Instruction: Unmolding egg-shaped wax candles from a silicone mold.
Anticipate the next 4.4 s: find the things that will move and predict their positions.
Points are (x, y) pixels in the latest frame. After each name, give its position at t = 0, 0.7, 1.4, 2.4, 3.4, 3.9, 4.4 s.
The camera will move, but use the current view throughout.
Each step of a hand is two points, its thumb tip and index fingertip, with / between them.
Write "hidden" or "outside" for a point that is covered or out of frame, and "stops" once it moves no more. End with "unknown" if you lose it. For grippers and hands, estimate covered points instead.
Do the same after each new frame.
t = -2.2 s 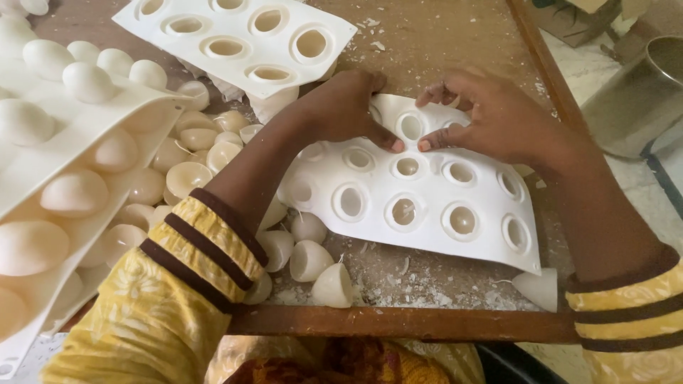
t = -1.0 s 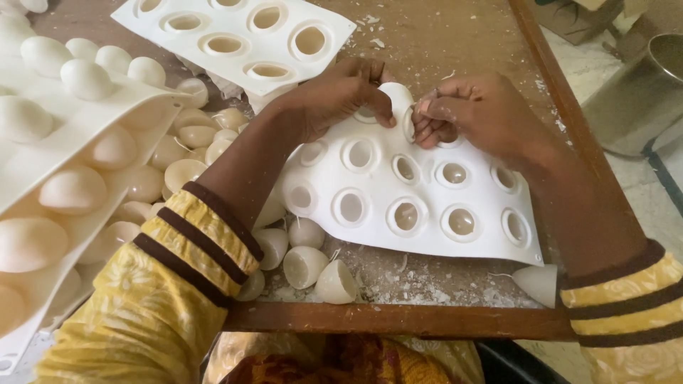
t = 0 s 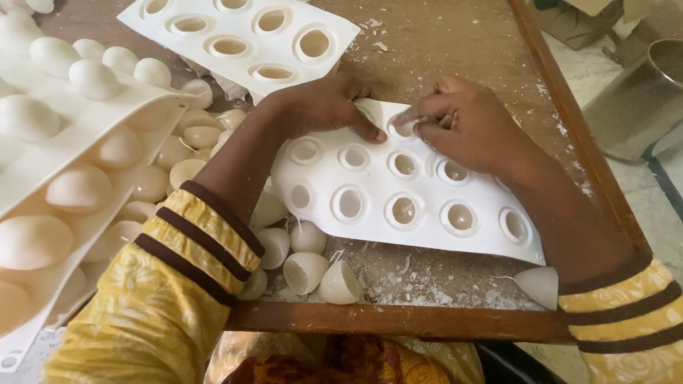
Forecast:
right hand: (417, 133)/(407, 118) (410, 139)/(399, 130) (425, 128)/(414, 124) (399, 135)/(408, 121) (400, 125)/(409, 112) (399, 131)/(409, 114) (393, 136)/(406, 113)

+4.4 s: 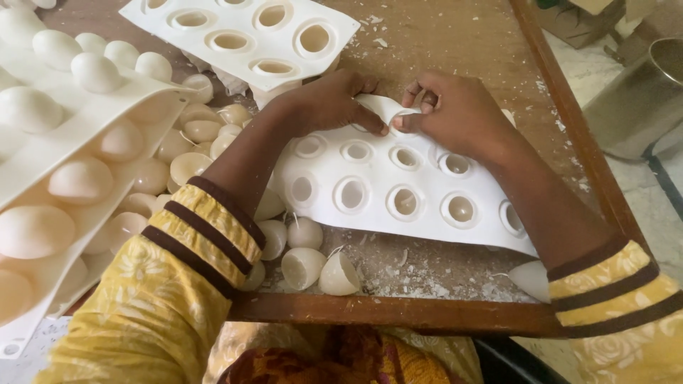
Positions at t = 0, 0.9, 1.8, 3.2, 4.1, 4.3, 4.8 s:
white silicone mold with fifteen cavities: (406, 179) (411, 184) (415, 184) (416, 189) (416, 187) (409, 191) (423, 198)
left hand: (380, 137)/(386, 110) (386, 144)/(390, 114) (404, 141)/(397, 95) (397, 142)/(400, 122) (394, 150)/(388, 119) (401, 133)/(389, 106) (389, 188)/(380, 174)
right hand: (397, 130)/(411, 107) (407, 133)/(411, 127) (413, 122)/(409, 125) (404, 126)/(412, 137) (430, 161)/(425, 153) (416, 184)/(412, 174) (428, 201)/(432, 187)

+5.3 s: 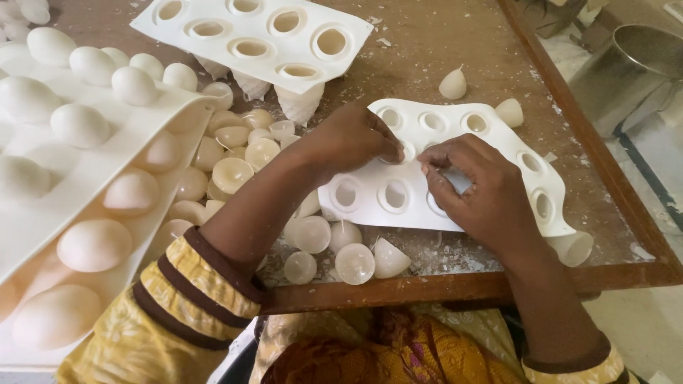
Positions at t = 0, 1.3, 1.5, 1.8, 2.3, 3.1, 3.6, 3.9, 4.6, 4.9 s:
left hand: (397, 158)/(393, 151) (410, 149)/(387, 145) (417, 101)/(398, 84) (418, 149)/(403, 125) (417, 147)/(416, 100) (436, 125)/(406, 122) (425, 125)/(417, 123) (421, 125)/(418, 118) (417, 107)/(405, 115) (418, 105)/(408, 103)
right hand: (429, 174)/(427, 158) (445, 158)/(456, 138) (433, 168)/(433, 152) (421, 183)/(418, 166) (438, 158)/(431, 119) (437, 165)/(417, 144) (443, 141)/(438, 112) (447, 145)/(442, 121) (430, 150)/(425, 126) (430, 150)/(426, 118)

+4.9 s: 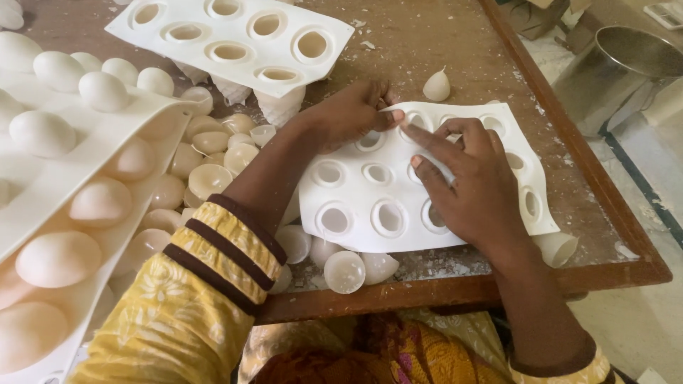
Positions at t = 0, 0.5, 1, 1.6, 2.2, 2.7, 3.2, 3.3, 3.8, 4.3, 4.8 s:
white silicone mold with fifteen cavities: (412, 181) (413, 180) (412, 180) (411, 181) (412, 182) (415, 184) (394, 146) (387, 141) (395, 141) (383, 145) (395, 145)
egg-shaped wax candle: hidden hidden hidden hidden hidden hidden (427, 172) (424, 156) (428, 153) (423, 142) (427, 142)
left hand: (404, 115)/(395, 113) (403, 111)/(390, 112) (399, 103)/(397, 115) (402, 147)/(395, 118) (390, 157)/(386, 119) (411, 152)/(398, 143) (397, 99)/(379, 98) (390, 90)/(370, 91) (405, 114)/(402, 101) (412, 171)/(415, 123) (419, 178)/(419, 106)
right hand: (417, 162)/(412, 129) (411, 146)/(416, 131) (411, 124)/(413, 134) (405, 125)/(410, 133) (443, 123)/(432, 118) (440, 129)/(423, 131) (483, 101)/(475, 91) (476, 104)/(469, 95) (433, 181)/(440, 210) (417, 167)/(424, 152) (444, 120)/(428, 126)

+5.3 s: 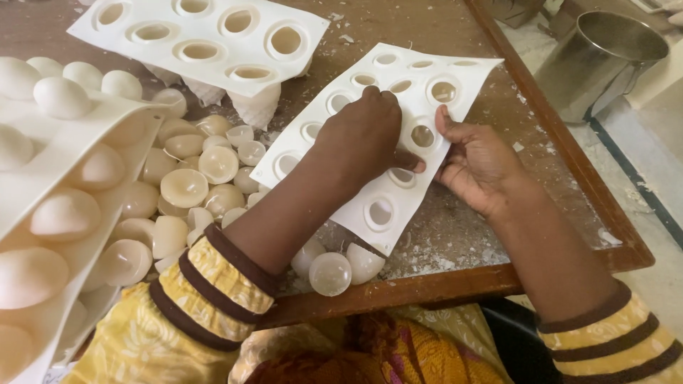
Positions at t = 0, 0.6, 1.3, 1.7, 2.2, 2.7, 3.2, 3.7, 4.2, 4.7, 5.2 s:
white silicone mold with fifteen cavities: (390, 139) (390, 136) (395, 131) (398, 110) (394, 107) (376, 129) (370, 132) (380, 140) (379, 144) (381, 138) (394, 133)
egg-shaped wax candle: (423, 135) (426, 138) (415, 142) (412, 142) (413, 139) (433, 128) (443, 146) (454, 214) stops
left hand: (418, 176)/(385, 119) (403, 168)/(385, 123) (392, 151)/(389, 128) (399, 141)/(394, 125) (389, 139)/(394, 123) (412, 143)/(401, 100) (422, 131)/(437, 106) (430, 146)/(390, 100) (420, 150)/(383, 105) (406, 145)/(383, 95) (383, 100)/(389, 79)
right hand: (437, 112)/(423, 117) (447, 124)/(432, 124) (437, 132)/(434, 125) (434, 126)/(428, 121) (431, 124)/(424, 119) (436, 104)/(419, 111) (438, 109)/(421, 114) (432, 103)/(423, 108) (420, 123)/(420, 120) (428, 134)/(423, 116) (436, 114)/(433, 107)

